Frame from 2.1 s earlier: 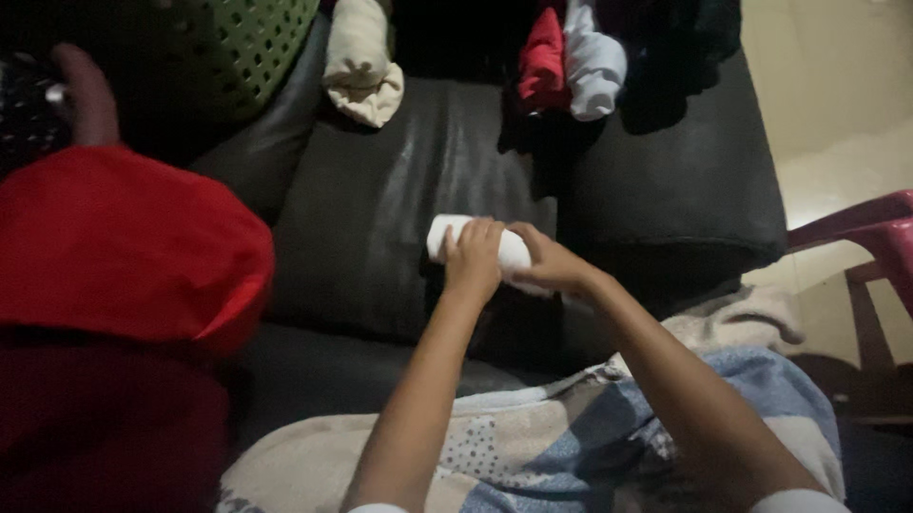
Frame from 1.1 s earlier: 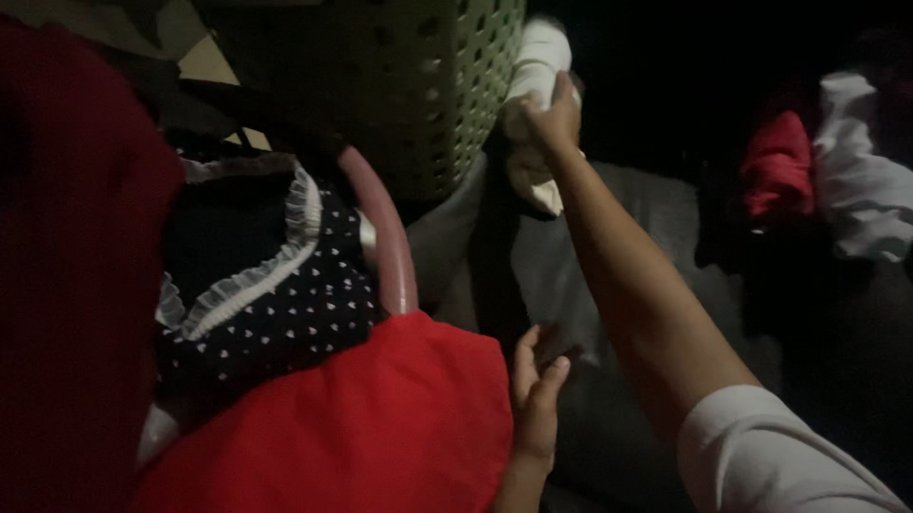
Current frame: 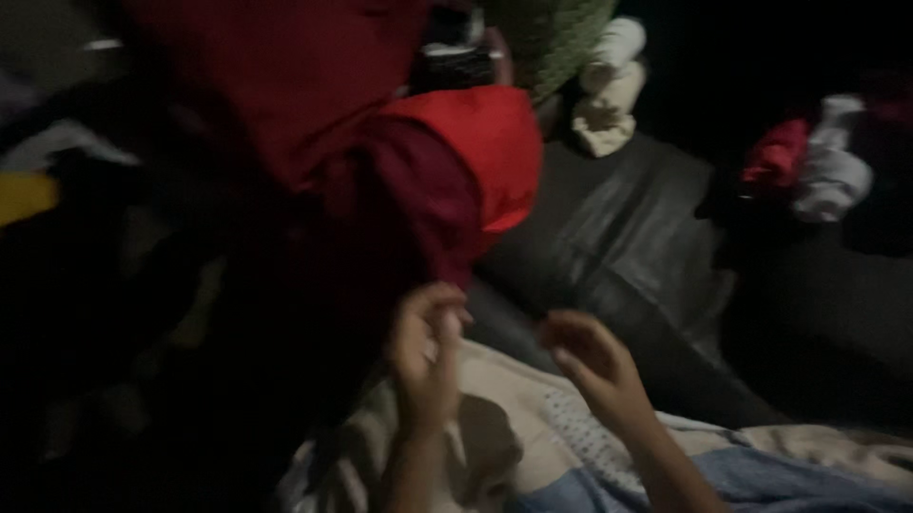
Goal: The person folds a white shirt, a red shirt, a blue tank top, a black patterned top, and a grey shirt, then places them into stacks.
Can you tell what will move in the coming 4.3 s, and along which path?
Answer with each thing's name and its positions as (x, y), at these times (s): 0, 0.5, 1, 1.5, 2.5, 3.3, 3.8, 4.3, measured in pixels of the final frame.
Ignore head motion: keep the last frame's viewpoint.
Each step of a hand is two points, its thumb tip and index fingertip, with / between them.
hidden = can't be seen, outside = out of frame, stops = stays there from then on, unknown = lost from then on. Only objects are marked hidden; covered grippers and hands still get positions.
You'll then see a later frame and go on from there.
dark red shirt: (285, 71) (393, 115) (592, 173) (665, 339) (615, 406) (720, 206) (629, 325) (712, 345)
left hand: (450, 310)/(447, 288) (549, 281)/(529, 248) (557, 340)/(536, 289) (667, 459)/(689, 421) (569, 353)/(562, 342) (595, 207)/(619, 162) (530, 416)/(528, 399) (429, 372)/(428, 333)
right hand: (555, 350)/(551, 318) (527, 266)/(495, 242) (760, 274)/(743, 263) (762, 445)/(756, 415) (741, 433)/(738, 384) outside (765, 464)/(762, 445) outside

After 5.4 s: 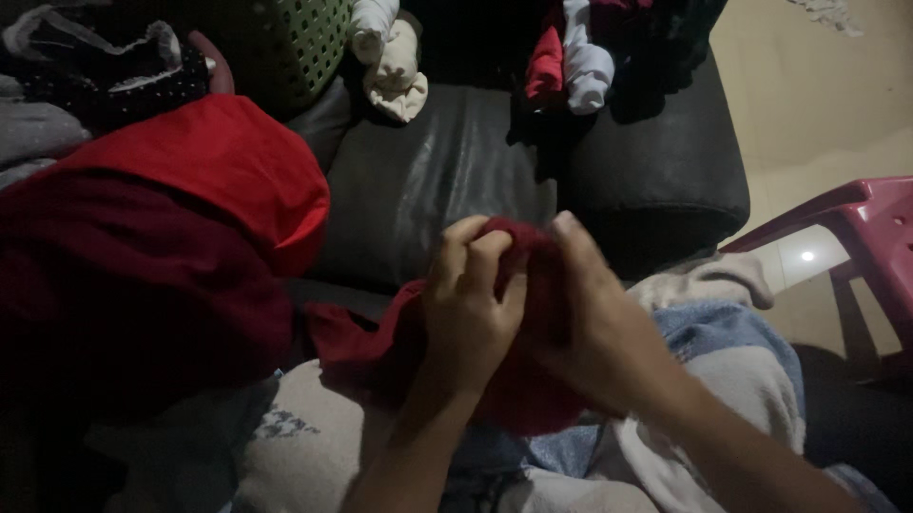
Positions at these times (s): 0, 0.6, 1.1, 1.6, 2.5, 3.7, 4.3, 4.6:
dark red shirt: (478, 335) (469, 164) (476, 261) (468, 256) (458, 234) (463, 196) (447, 195) (431, 200)
left hand: (518, 261)/(501, 237) (384, 66)/(377, 39) (476, 388)/(473, 363) (466, 322)/(458, 321) (453, 302)/(453, 294) (450, 228)/(439, 199) (445, 278)/(418, 257) (452, 260)/(416, 265)
right hand: (523, 339)/(553, 214) (627, 38)/(606, 29) (635, 344)/(612, 329) (530, 375)/(505, 325) (489, 317)/(477, 283) (471, 232)/(451, 199) (466, 209)/(469, 191) (457, 221)/(463, 222)

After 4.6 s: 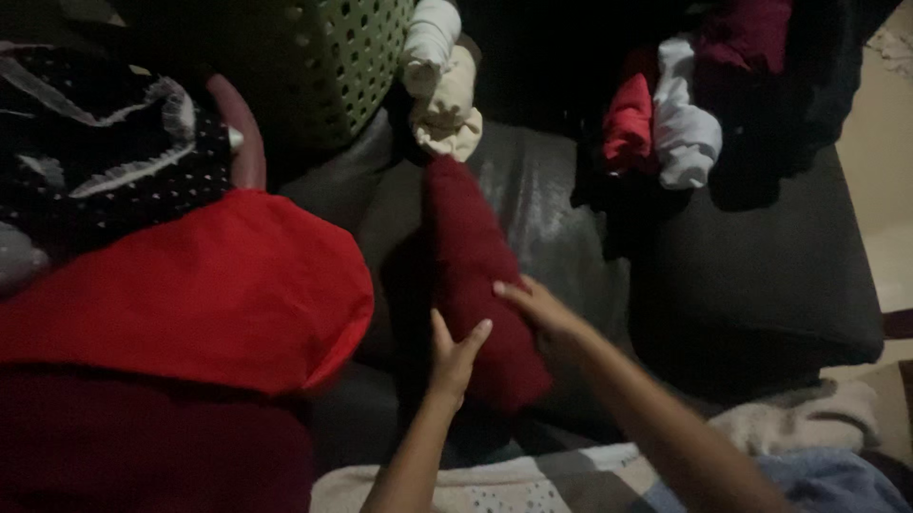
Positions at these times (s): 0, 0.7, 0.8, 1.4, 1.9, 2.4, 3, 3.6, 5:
dark red shirt: (478, 282) (419, 167) (414, 171) (392, 192) stops
light blue tank top: outside outside outside outside outside outside (556, 414) (526, 449) (688, 285)
left hand: (483, 329)/(437, 318) (388, 295)/(383, 286) (402, 294)/(383, 287) (385, 474)/(365, 424) outside outside (495, 404)/(499, 368) (481, 440)/(471, 426) (303, 332)/(273, 278)
right hand: (497, 291)/(498, 281) (419, 186)/(441, 183) (419, 191)/(433, 193) (419, 458)/(408, 423) outside outside (613, 428)/(593, 387) (607, 409)/(622, 384) outside

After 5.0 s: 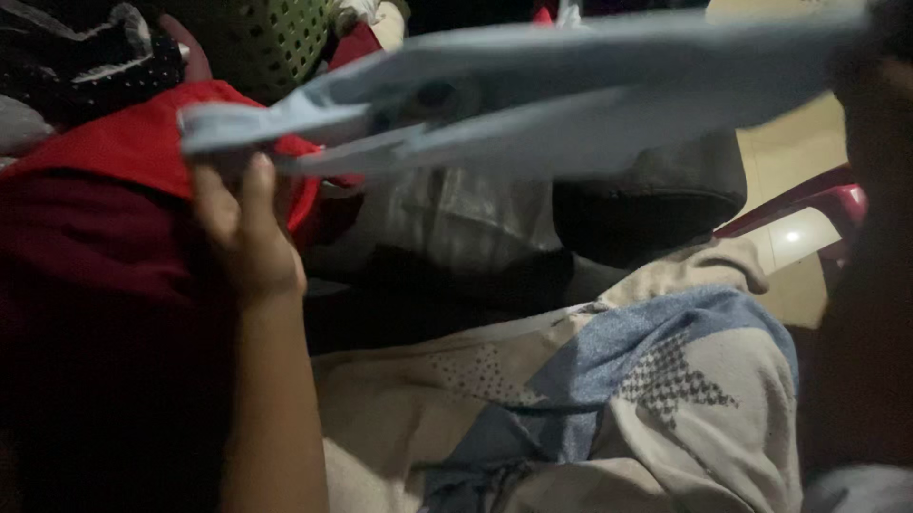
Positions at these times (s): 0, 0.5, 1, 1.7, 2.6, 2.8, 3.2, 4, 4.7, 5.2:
light blue tank top: (528, 100) (496, 271) (494, 236) (493, 249) (456, 227) (458, 228) (458, 225) (451, 204) (445, 198) (444, 189)
left hand: (272, 174)/(244, 136) (353, 322)/(340, 312) (388, 270)/(351, 262) (413, 262)/(407, 269) (570, 347)/(571, 329) (440, 336)/(445, 316) (478, 340)/(479, 307) (466, 263)/(460, 252) (463, 263)/(460, 258) (448, 237)/(449, 238)
right hand: (797, 111)/(819, 69) (671, 338)/(658, 331) (588, 246)/(596, 202) (519, 310)/(531, 295) (502, 218)/(515, 188) (543, 302)/(518, 269) (508, 318)/(489, 304) (481, 284)/(470, 256) (483, 283)/(466, 245) (484, 262)/(460, 219)

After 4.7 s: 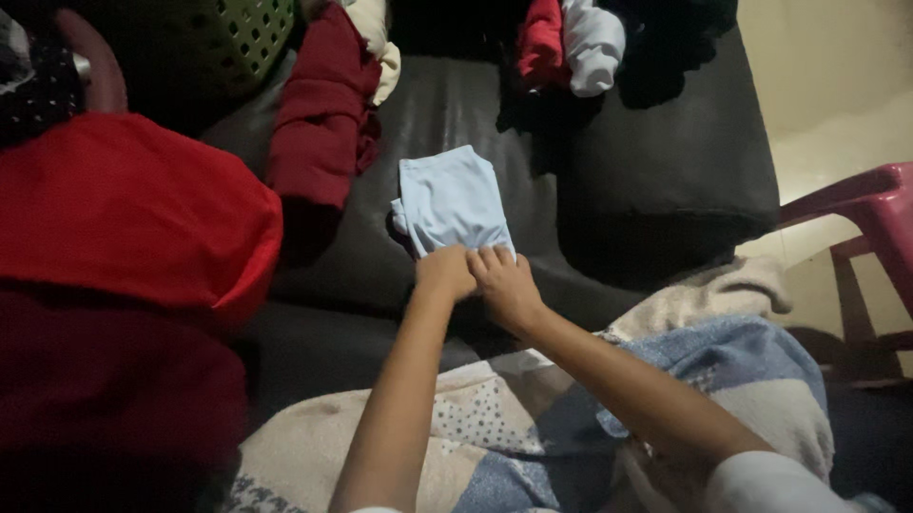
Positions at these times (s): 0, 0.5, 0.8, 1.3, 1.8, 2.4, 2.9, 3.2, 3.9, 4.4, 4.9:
light blue tank top: (454, 211) (452, 200) (454, 189) (439, 189) (430, 183) (374, 161) (283, 54) (277, 71) stops
black polka-dot top with white lace: (36, 83) (36, 83) (36, 83) (36, 83) (36, 83) (36, 83) (36, 83) (36, 83) (36, 83) (190, 167) (539, 324)
left hand: (466, 272)/(463, 266) (450, 242)/(451, 244) (457, 241)/(452, 223) (444, 217)/(432, 208) (449, 208)/(443, 186) (416, 259)/(377, 227) (350, 224)/(330, 203) (376, 223)/(358, 208) (153, 363)/(126, 285) (224, 297)/(217, 236) (472, 310)/(480, 298)
right hand: (489, 296)/(471, 254) (490, 272)/(464, 226) (462, 242)/(468, 227) (476, 241)/(449, 199) (453, 204)/(451, 175) (404, 190)/(429, 168) (299, 106)/(346, 85) (332, 177)/(339, 133) (104, 154)/(55, 133) (367, 184)/(367, 164) (629, 280)/(621, 279)

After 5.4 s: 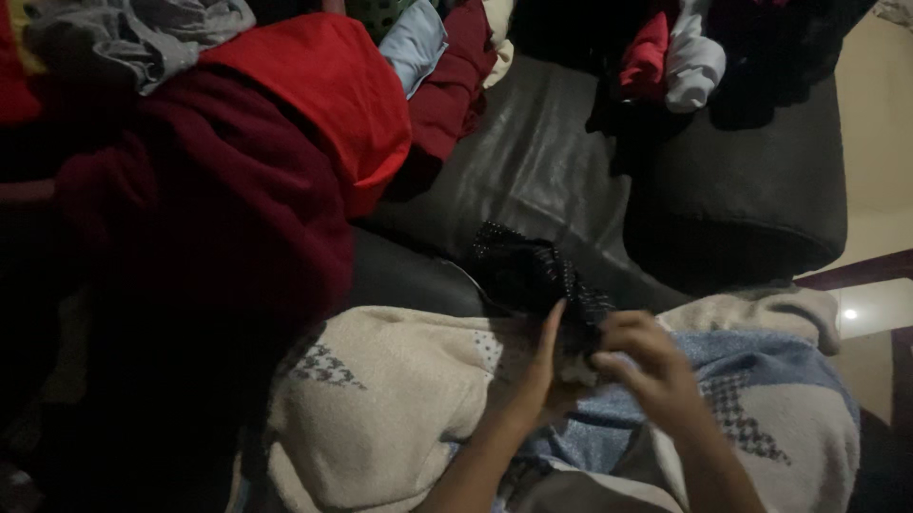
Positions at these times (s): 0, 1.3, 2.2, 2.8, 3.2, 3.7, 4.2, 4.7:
black polka-dot top with white lace: (549, 299) (523, 311) (617, 178) (544, 279) (537, 287) (510, 279) (531, 312) (522, 310)
left hand: (582, 363)/(563, 304) (373, 348)/(361, 298) (454, 43)/(427, 13) (591, 430)/(592, 395) (488, 361)/(492, 351) (470, 360)/(479, 345) (484, 180)/(471, 169) (558, 218)/(552, 212)
right hand: (600, 362)/(604, 356) (678, 310)/(678, 298) (693, 324)/(697, 271) (664, 321)/(666, 303) (653, 373)/(647, 336) (506, 407)/(508, 311) (483, 459)/(494, 429) (600, 405)/(609, 382)

